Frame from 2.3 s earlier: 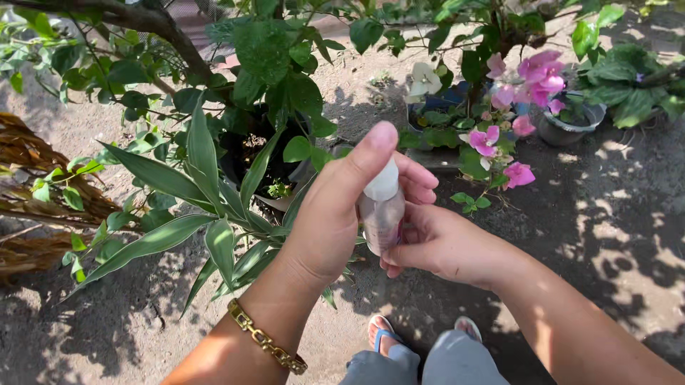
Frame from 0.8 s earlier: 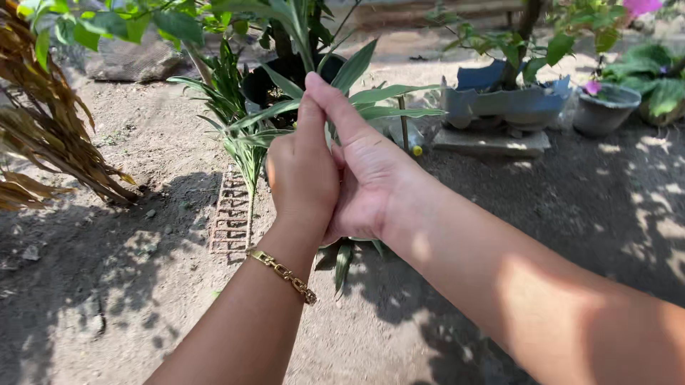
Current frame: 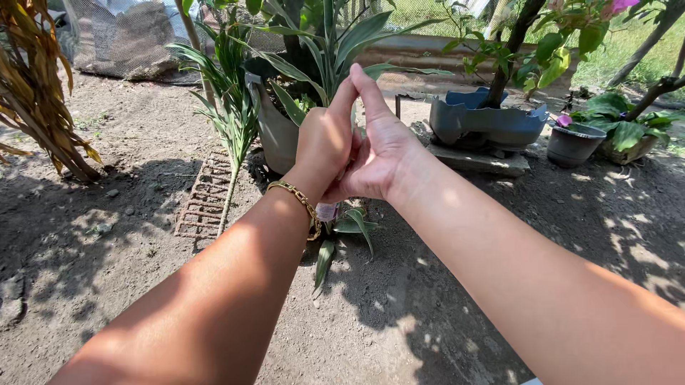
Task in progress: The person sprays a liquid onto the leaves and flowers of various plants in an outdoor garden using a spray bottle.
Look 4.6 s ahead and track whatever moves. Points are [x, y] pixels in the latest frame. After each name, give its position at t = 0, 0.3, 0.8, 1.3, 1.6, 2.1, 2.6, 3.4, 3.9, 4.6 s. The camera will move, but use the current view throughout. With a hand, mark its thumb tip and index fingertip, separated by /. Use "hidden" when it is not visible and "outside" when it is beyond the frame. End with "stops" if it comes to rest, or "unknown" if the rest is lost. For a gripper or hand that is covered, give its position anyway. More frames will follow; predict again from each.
small clear spray bottle with pink label: [340, 171] [349, 192] [357, 198] [350, 188] [326, 138] [322, 53] outside outside [341, 9] [339, 128]
left hand: [353, 99]/[362, 104] [355, 142]/[366, 125] [370, 153]/[377, 147] [353, 119]/[359, 164] [318, 54]/[333, 112] outside/[337, 23] outside outside outside [354, 62]/[358, 62]
right hand: [362, 71]/[313, 131] [371, 105]/[319, 156] [376, 114]/[327, 160] [360, 103]/[311, 150] [325, 37]/[281, 101] outside/[283, 8] outside outside outside [362, 16]/[305, 87]

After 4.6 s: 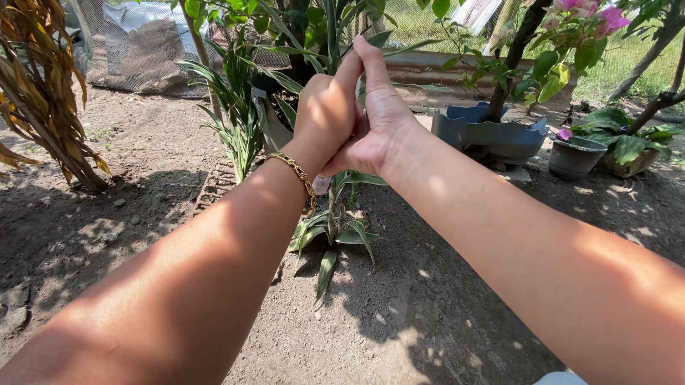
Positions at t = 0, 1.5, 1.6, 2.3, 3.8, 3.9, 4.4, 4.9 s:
small clear spray bottle with pink label: [342, 141] [352, 232] [361, 220] [405, 166] [488, 56] [482, 46] [477, 44] [496, 42]
left hand: [357, 79]/[362, 79] [354, 149]/[366, 199] [358, 138]/[370, 179] [346, 131]/[350, 157] [361, 115]/[331, 109] [359, 112]/[333, 109] [358, 108]/[341, 117] [379, 102]/[359, 119]
right hand: [365, 38]/[310, 103] [356, 210]/[350, 197] [350, 227]/[372, 164] [378, 146]/[393, 76] [462, 27]/outside [456, 15]/[464, 8] [445, 32]/[454, 33] [456, 42]/[466, 30]

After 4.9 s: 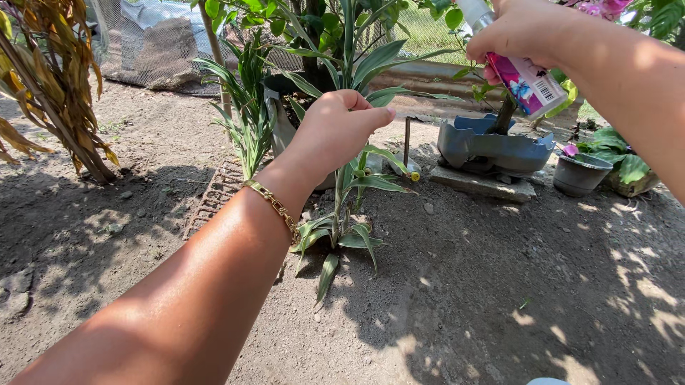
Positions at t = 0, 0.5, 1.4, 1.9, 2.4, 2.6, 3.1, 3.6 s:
small clear spray bottle with pink label: [512, 59] [481, 57] [449, 90] [373, 124] [368, 125] [370, 121] [367, 134] [348, 178]
left hand: [392, 112]/[371, 128] [396, 123]/[376, 139] [389, 152]/[364, 134] [400, 151]/[356, 81] [398, 95]/[332, 34] [388, 84]/[344, 30] [383, 106]/[371, 26] [364, 165]/[375, 112]
right hand: [471, 57]/[482, 46] [451, 56]/[447, 19] [419, 82]/[425, 24] [405, 132]/[397, 94] [373, 198]/[362, 185] [366, 201]/[361, 189] [359, 210]/[360, 187] [484, 168]/[476, 167]

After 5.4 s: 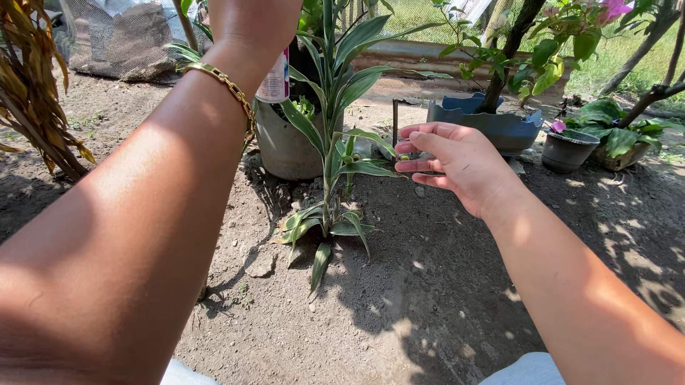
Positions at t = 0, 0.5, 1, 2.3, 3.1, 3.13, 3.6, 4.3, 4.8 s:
small clear spray bottle with pink label: [272, 48] [275, 15] outside outside outside outside outside outside outside
right hand: [416, 135]/[405, 136] [402, 119]/[389, 120] outside/[408, 16] outside outside outside outside outside outside

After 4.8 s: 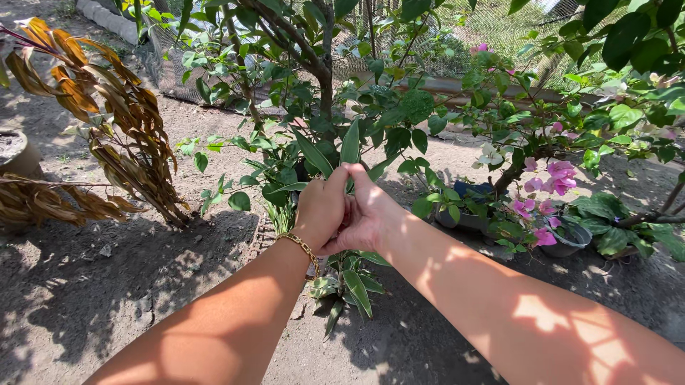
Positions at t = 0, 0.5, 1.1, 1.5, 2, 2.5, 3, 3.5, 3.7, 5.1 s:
small clear spray bottle with pink label: [337, 219] [336, 219] [335, 223] [344, 230] [347, 232] [334, 240] [323, 242] [328, 234] [330, 237] [354, 231]
left hand: [342, 170]/[345, 198] [341, 172]/[349, 183] [334, 163]/[340, 199] [352, 173]/[352, 213] [358, 183]/[354, 218] [339, 193]/[340, 212] [327, 204]/[330, 198] [328, 184]/[332, 213] [332, 182]/[335, 212] [371, 179]/[364, 221]
right hand: [347, 161]/[310, 198] [349, 158]/[312, 200] [338, 157]/[303, 198] [356, 168]/[315, 202] [367, 170]/[323, 211] [343, 176]/[309, 217] [327, 175]/[294, 220] [334, 170]/[298, 213] [335, 171]/[301, 211] [374, 169]/[339, 207]

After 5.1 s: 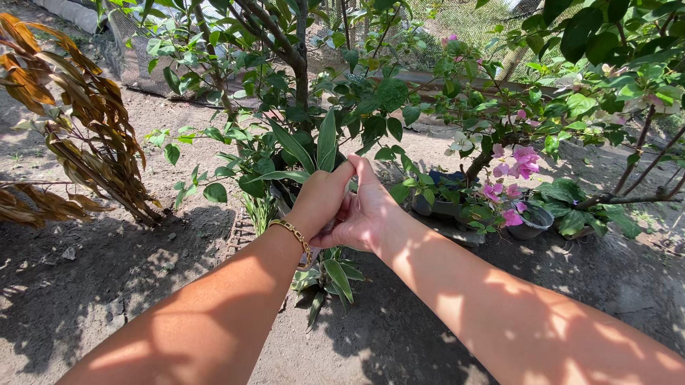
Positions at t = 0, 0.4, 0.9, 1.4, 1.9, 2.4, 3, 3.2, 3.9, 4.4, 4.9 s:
small clear spray bottle with pink label: [334, 216] [329, 222] [320, 266] [319, 268] [367, 254] [410, 225] [425, 197] [420, 191] [418, 207] [417, 178] [422, 177]
left hand: [349, 164]/[343, 206] [343, 170]/[339, 209] [335, 217]/[330, 231] [331, 213]/[331, 240] [359, 170]/[362, 201] [312, 202]/[282, 200] [310, 207]/[289, 209] [316, 209]/[297, 212] [345, 194]/[320, 203] [343, 193]/[320, 201] [345, 188]/[322, 198]
right hand: [353, 154]/[318, 192] [346, 159]/[309, 198] [334, 201]/[301, 235] [334, 204]/[300, 243] [346, 254]/[348, 175] [379, 207]/[378, 159] [402, 176]/[401, 140] [395, 172]/[392, 136] [392, 192]/[378, 155] [394, 157]/[389, 121] [399, 159]/[394, 124]

